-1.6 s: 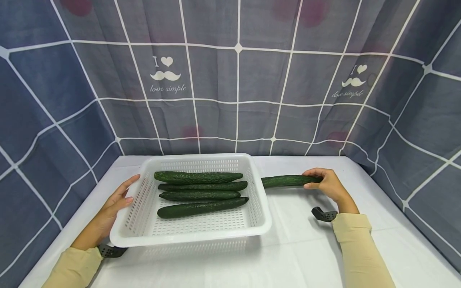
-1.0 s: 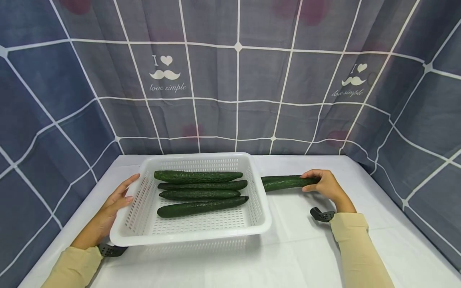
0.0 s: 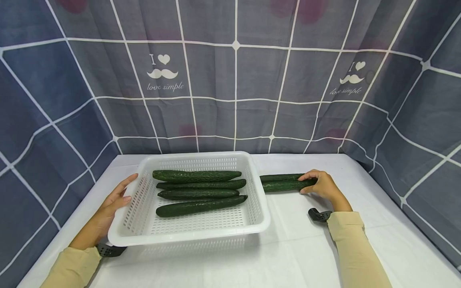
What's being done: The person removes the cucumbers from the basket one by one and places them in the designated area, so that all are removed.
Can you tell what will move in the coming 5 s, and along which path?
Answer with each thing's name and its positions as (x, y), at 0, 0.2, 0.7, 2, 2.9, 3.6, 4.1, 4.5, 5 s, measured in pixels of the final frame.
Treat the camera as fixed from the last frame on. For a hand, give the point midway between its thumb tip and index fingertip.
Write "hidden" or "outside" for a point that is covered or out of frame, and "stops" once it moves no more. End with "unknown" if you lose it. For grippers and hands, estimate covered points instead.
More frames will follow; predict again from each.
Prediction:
right hand: (298, 187) (298, 187) (299, 187) (296, 188) (288, 180) (276, 182) (262, 180) (254, 177) (240, 174)

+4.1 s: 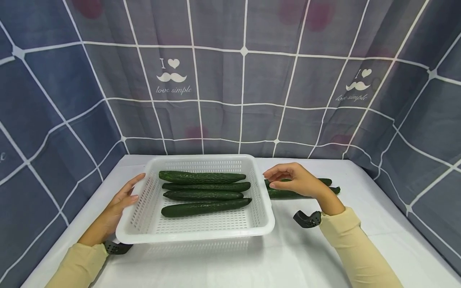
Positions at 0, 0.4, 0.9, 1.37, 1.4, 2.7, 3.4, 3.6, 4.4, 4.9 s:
right hand: (267, 183) (259, 180) (245, 177) (231, 168) (230, 167) (211, 165) (207, 172) (207, 174) (203, 182) (200, 183)

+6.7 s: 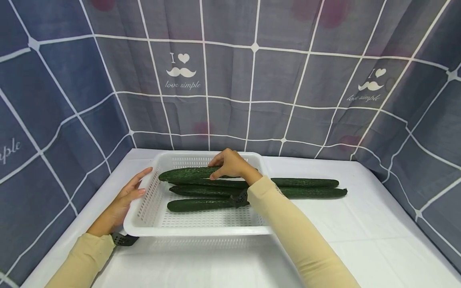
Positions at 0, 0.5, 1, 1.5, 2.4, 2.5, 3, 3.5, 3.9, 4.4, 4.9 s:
thick bumpy green cucumber: (207, 174) (210, 169) (215, 164) (229, 163) (252, 166) (258, 167) (272, 171) (288, 177) (296, 182) (306, 184) (315, 183)
right hand: (206, 174) (207, 171) (213, 166) (228, 164) (253, 167) (257, 168) (272, 173) (286, 179) (293, 184) (304, 187) (315, 185)

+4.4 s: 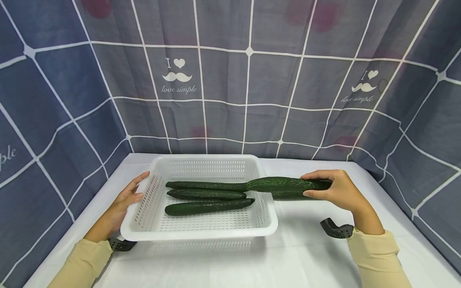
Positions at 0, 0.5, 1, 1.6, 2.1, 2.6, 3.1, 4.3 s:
thick bumpy green cucumber: (303, 186) (312, 184) (317, 184) (313, 188) (307, 192) (304, 196) (303, 198) (303, 201)
right hand: (301, 188) (312, 186) (318, 186) (317, 190) (311, 196) (308, 200) (309, 204) (307, 204)

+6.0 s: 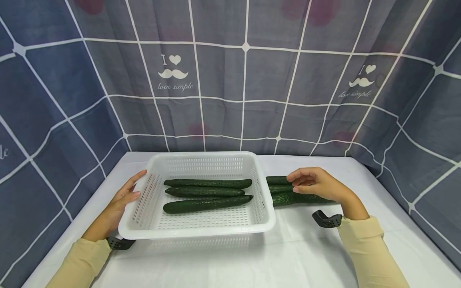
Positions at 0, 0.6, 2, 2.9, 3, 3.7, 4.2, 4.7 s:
right hand: (290, 187) (277, 182) (239, 163) (221, 164) (220, 164) (211, 166) (207, 168) (209, 173)

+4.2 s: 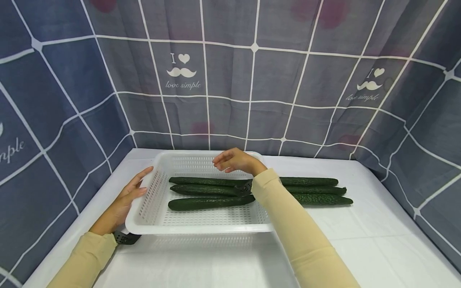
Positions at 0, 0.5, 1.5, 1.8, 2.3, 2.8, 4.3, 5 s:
slender curved green cucumber: (212, 182) (212, 182) (212, 182) (212, 183) (212, 183) (212, 179) (216, 161) (217, 156)
right hand: (213, 166) (214, 171) (218, 183) (218, 185) (215, 185) (214, 182) (213, 163) (216, 158)

